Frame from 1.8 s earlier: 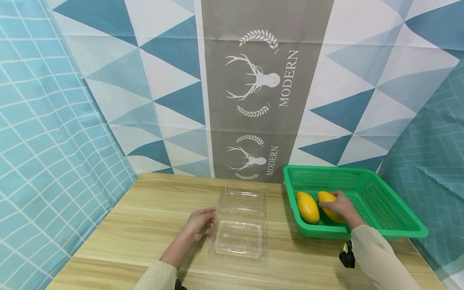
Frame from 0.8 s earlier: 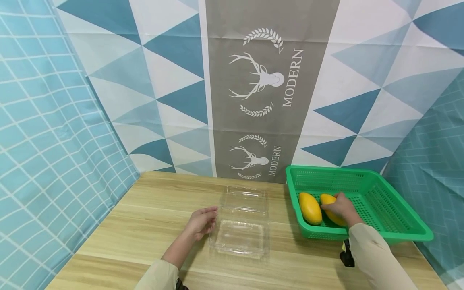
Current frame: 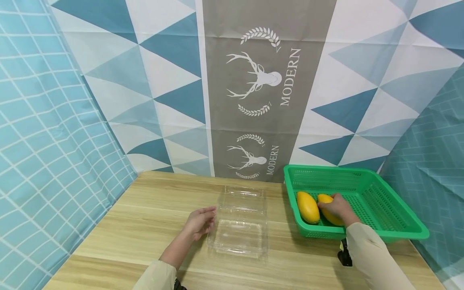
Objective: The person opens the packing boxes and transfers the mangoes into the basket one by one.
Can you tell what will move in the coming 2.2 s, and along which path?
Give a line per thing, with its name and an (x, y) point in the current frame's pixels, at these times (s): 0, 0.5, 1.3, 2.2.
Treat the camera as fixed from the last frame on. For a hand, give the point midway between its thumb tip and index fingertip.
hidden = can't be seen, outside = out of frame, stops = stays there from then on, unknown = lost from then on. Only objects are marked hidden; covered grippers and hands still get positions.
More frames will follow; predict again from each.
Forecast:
right hand: (326, 201) (326, 200) (327, 198) (328, 191)

